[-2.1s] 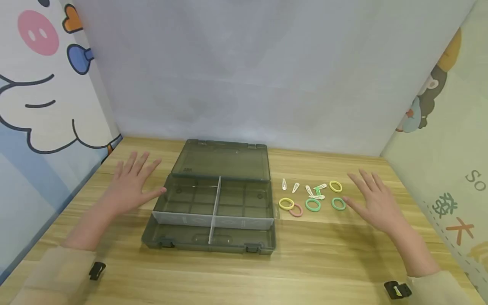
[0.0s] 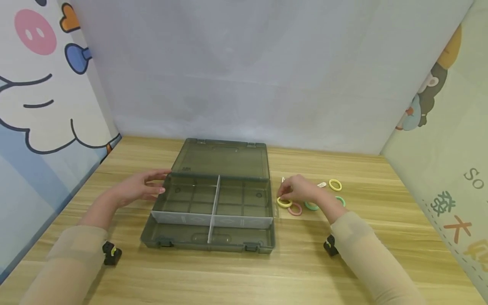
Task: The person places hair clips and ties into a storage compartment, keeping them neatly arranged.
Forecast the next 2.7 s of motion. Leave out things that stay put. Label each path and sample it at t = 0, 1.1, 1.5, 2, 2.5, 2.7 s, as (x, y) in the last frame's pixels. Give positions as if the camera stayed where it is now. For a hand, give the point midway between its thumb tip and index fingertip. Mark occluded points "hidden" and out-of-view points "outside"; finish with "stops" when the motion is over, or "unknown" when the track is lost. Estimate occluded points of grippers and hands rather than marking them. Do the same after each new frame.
yellow hair tie: (284, 202) (280, 184) (270, 175) (250, 165) (227, 165) (218, 166)
right hand: (274, 196) (271, 179) (262, 171) (242, 161) (220, 161) (212, 161)

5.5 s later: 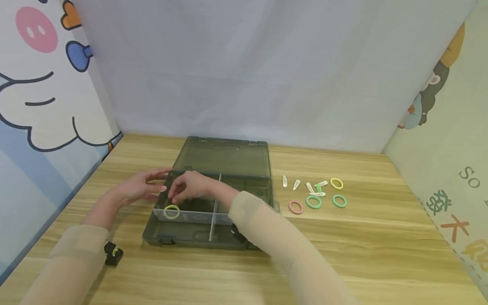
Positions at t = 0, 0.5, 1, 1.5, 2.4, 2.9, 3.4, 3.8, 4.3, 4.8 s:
right hand: (173, 197) (179, 184) (184, 176) (205, 170) (263, 172) (281, 181) (288, 188) (288, 196) stops

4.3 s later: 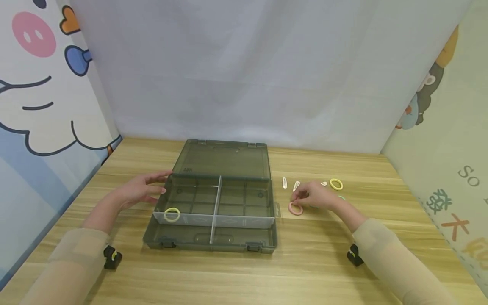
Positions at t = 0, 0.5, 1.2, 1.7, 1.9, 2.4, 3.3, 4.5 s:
pink hair tie: (296, 208) (296, 208) (294, 197) (288, 190) (285, 186) (271, 175) (225, 166) (188, 202)
right hand: (287, 201) (287, 201) (285, 192) (280, 184) (276, 181) (263, 170) (221, 161) (184, 195)

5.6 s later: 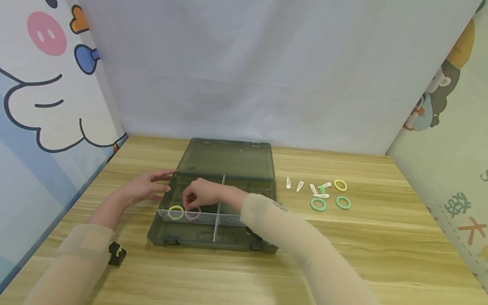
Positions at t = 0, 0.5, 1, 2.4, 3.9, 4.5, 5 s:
right hand: (187, 207) (187, 205) (192, 203) (248, 181) (319, 184) (311, 198) (309, 200)

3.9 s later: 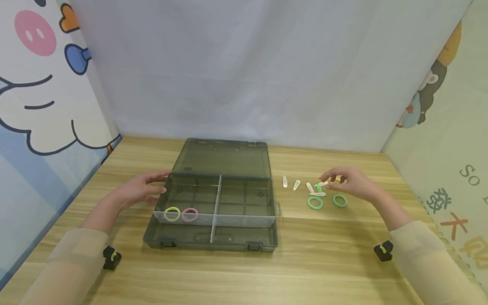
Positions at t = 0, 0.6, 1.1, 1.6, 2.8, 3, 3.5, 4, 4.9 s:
green hair tie: (315, 202) (315, 202) (314, 204) (314, 205) (307, 188) (302, 183) (286, 173) (263, 168) (221, 174)
right hand: (316, 182) (307, 196) (305, 198) (305, 199) (299, 180) (295, 176) (279, 166) (259, 161) (217, 167)

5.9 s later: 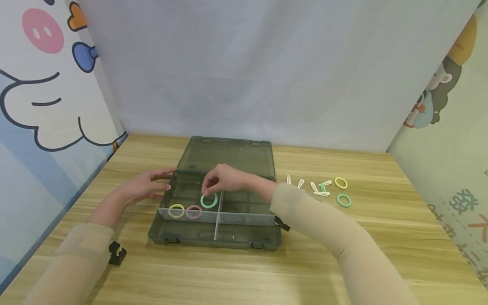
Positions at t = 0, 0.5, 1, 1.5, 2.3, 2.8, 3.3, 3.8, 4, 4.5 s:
green hair tie: (209, 200) (212, 207) (211, 212) stops
right hand: (204, 192) (205, 200) (205, 205) (206, 199) (227, 189) (256, 178) (288, 170) (313, 172) (320, 174) (333, 181)

